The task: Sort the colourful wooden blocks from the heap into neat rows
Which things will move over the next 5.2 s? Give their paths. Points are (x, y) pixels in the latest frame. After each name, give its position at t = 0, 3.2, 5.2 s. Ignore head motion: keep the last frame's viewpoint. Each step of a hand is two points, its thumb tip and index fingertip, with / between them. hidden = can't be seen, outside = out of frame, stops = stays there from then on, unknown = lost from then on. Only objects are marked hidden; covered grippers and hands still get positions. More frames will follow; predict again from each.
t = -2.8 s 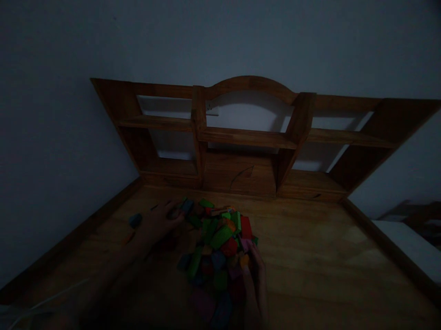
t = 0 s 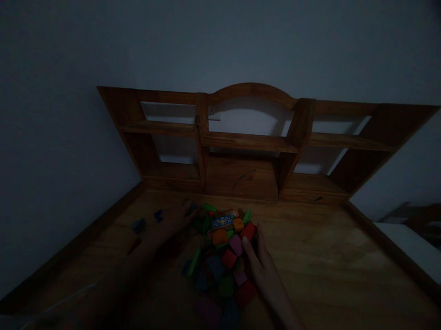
teal block: (139, 225) (199, 209) hidden
dark blue block: (158, 215) (201, 206) (239, 230)
left hand: (195, 210)/(194, 203) (207, 209)/(203, 209) (175, 236)/(172, 216)
right hand: (246, 244)/(255, 225) (262, 262)/(270, 241) (260, 264)/(268, 241)

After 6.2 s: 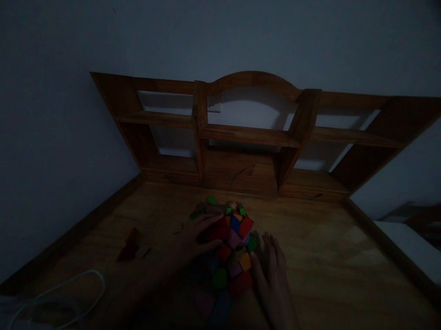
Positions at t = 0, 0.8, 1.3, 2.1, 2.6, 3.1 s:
orange block: (132, 237) hidden hidden (210, 216) (214, 220) (214, 220)
left hand: (221, 241)/(224, 216) (143, 248)/(149, 225) unknown

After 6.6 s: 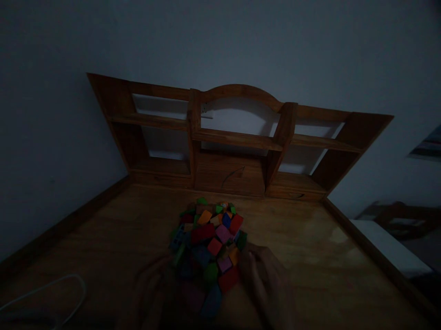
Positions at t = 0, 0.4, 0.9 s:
left hand: (159, 277)/(165, 262) (169, 273)/(172, 256) (167, 273)/(168, 257)
right hand: (253, 260)/(245, 253) (238, 267)/(238, 244) (242, 264)/(242, 242)

